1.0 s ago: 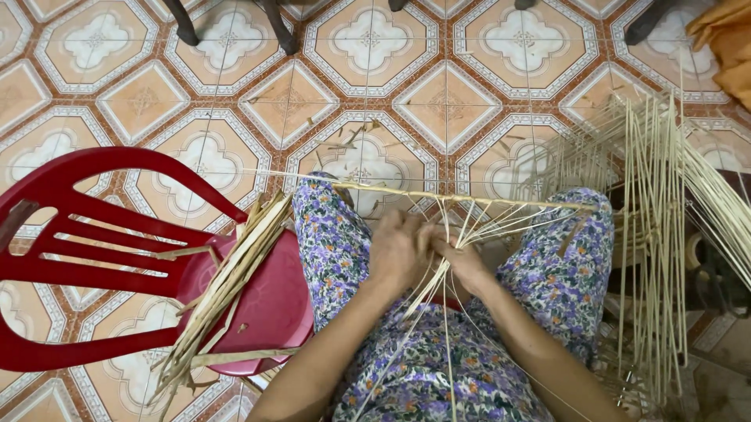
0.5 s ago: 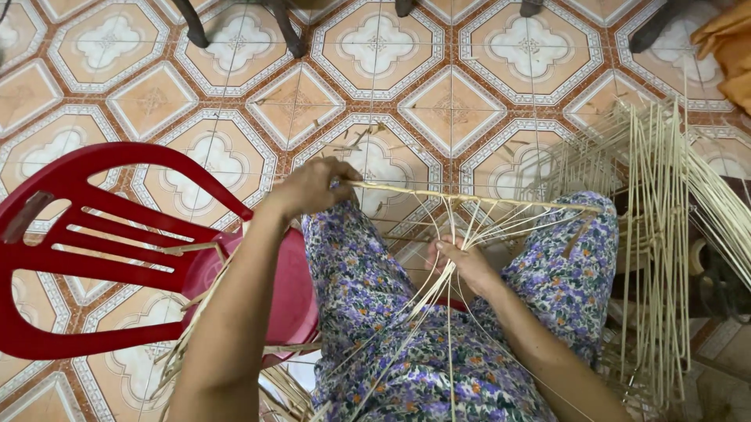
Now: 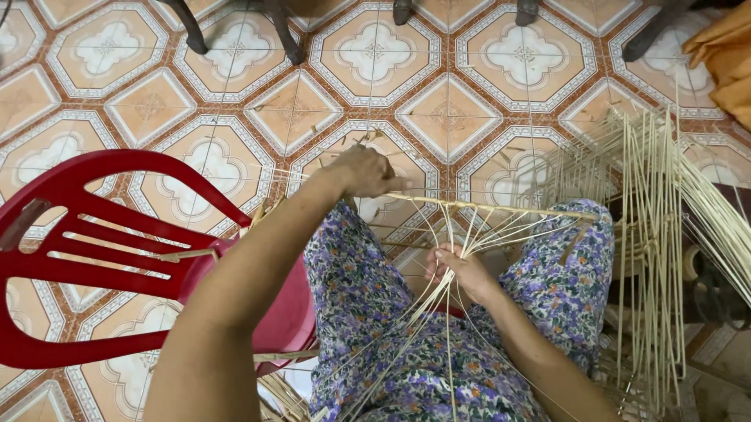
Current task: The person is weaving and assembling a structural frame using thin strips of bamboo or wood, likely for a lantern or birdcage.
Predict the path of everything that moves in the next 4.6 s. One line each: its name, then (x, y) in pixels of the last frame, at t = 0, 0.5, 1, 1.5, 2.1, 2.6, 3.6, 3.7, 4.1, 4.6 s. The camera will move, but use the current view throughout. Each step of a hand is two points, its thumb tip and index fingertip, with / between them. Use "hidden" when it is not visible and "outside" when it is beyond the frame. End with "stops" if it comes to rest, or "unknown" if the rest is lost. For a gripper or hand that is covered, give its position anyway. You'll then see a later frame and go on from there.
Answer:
left hand: (416, 187)/(382, 200) (377, 193)/(371, 183) (364, 245)/(360, 244) (431, 270)/(414, 248) (390, 163)/(366, 168) (369, 151)/(371, 167) (355, 216)/(335, 180) (346, 201)/(328, 196) (359, 233)/(365, 239) (425, 273)/(417, 271)
right hand: (437, 251)/(430, 259) (437, 251)/(429, 259) (437, 248)/(427, 255) (428, 250)/(419, 243) (424, 241)/(418, 243) (425, 241)/(419, 245) (426, 242)/(419, 249) (425, 243)/(418, 250) (426, 243)/(418, 248) (418, 249)/(409, 244)

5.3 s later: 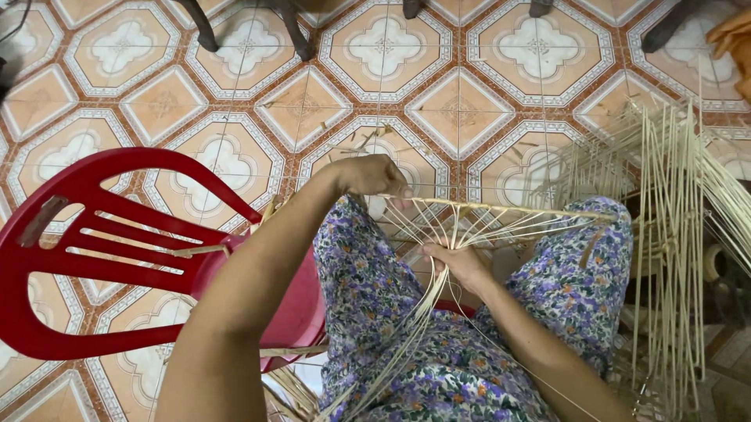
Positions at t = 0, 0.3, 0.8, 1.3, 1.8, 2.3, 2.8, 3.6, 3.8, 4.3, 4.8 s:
rectangular frame strung with thin pale strips: (460, 233) (459, 233) (456, 233) (457, 226) (459, 197) (456, 200) (511, 21) (519, 144) (537, 150) (536, 160) (527, 172)
left hand: (410, 198)/(407, 204) (407, 204)/(406, 200) (438, 208)/(442, 204) (398, 203)/(392, 210) (467, 248)/(450, 244) (456, 228)/(456, 235) (495, 77)/(491, 89) (496, 222)/(512, 236) (506, 230)/(522, 242) (507, 244)/(517, 247) (509, 254)/(518, 260)
right hand: (427, 248)/(421, 249) (429, 244)/(423, 246) (425, 248)/(418, 250) (428, 234)/(423, 238) (432, 209)/(431, 208) (457, 207)/(457, 204) outside (531, 120)/(517, 133) (543, 139)/(540, 144) (551, 154)/(556, 171) (535, 204)/(529, 215)

